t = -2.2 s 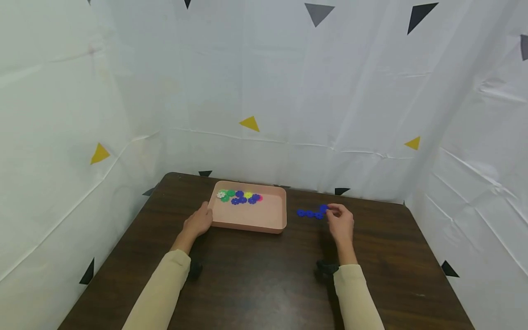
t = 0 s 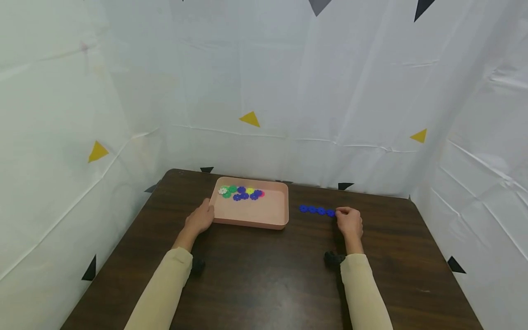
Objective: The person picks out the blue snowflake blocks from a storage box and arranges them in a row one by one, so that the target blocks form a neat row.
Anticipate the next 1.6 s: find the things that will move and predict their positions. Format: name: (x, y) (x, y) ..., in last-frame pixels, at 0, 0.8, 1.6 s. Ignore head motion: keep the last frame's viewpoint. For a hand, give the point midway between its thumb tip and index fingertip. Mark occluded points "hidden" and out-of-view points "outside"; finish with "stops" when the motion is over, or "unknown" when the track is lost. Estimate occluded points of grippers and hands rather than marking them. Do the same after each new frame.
right hand: (335, 208) (323, 197) unknown

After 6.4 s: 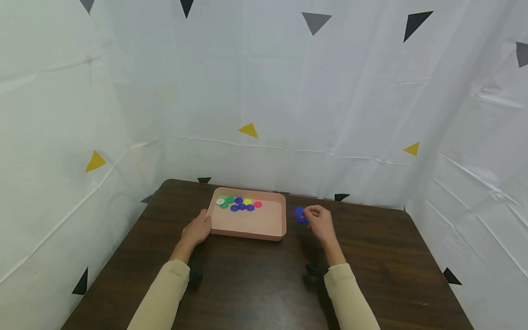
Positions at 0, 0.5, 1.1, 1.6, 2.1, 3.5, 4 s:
blue snowflake block: (300, 212) (316, 213) (334, 216) (340, 221) (339, 225) stops
right hand: (305, 209) (320, 210) (337, 214) (342, 219) (341, 223) (337, 214) (301, 196)

